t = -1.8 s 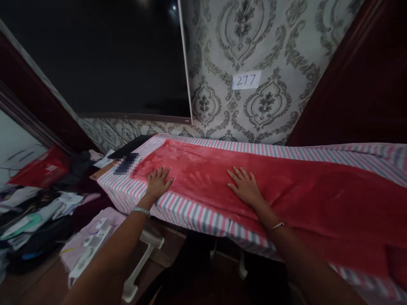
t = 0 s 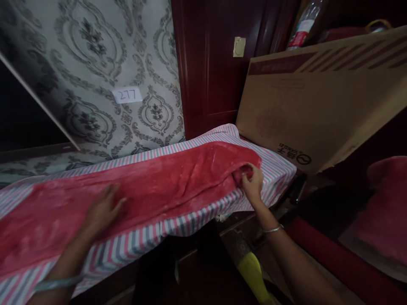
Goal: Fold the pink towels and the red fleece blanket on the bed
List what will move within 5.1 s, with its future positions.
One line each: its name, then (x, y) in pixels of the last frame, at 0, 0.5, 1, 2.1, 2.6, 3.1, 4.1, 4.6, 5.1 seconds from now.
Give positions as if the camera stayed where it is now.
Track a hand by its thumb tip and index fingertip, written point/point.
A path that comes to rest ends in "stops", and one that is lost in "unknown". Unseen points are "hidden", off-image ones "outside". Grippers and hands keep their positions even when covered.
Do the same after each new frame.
red fleece blanket: (137, 191) (140, 189) (141, 186) (152, 181) (150, 180) (148, 179) (152, 177) (151, 177) (152, 181)
right hand: (242, 173)/(243, 163) (239, 169)/(242, 161) (218, 178)/(212, 174) (251, 115)/(250, 118) unknown

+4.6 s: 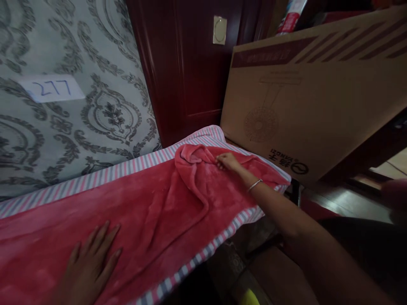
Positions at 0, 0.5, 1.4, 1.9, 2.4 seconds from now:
red fleece blanket: (108, 212) (109, 217) (113, 218) (109, 217) (113, 224)
left hand: (115, 250)/(117, 228) (115, 250)/(117, 229) (116, 248)/(119, 224) (126, 258)/(134, 237) (159, 245)/(161, 246)
right hand: (216, 159)/(217, 161) (215, 152)/(215, 154) (260, 138)/(260, 140) (264, 156)/(262, 156) (272, 147)/(270, 147)

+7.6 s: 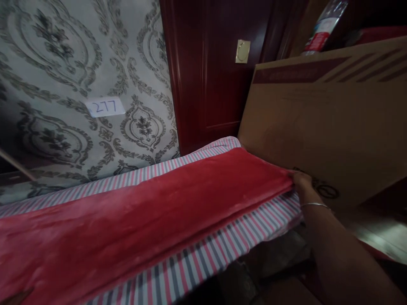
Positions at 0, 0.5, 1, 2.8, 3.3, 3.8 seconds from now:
red fleece blanket: hidden (135, 217) (141, 212) (149, 202) (146, 204) (146, 206)

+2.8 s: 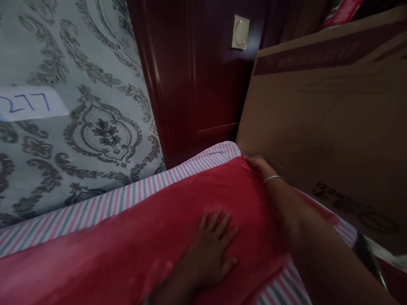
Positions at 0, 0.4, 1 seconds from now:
right hand: (244, 158)/(246, 161) (249, 155)/(246, 152) (234, 166)/(235, 161)

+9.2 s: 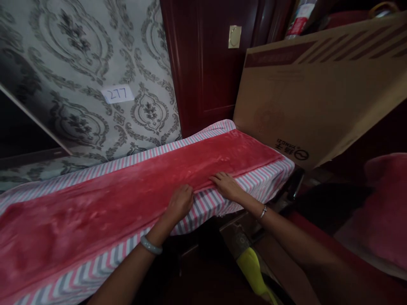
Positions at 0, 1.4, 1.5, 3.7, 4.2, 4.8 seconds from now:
red fleece blanket: (153, 182) (159, 180) (158, 178) (179, 184) (172, 186) (161, 194)
left hand: (190, 195)/(193, 196) (202, 192)/(207, 190) (202, 192)/(207, 189) (81, 268)/(87, 245) (53, 289)/(63, 267) (31, 277)/(26, 263)
right hand: (217, 182)/(209, 178) (250, 169)/(244, 160) (251, 167)/(246, 158) (204, 189)/(199, 181) (153, 226)/(150, 228) (119, 238)/(110, 226)

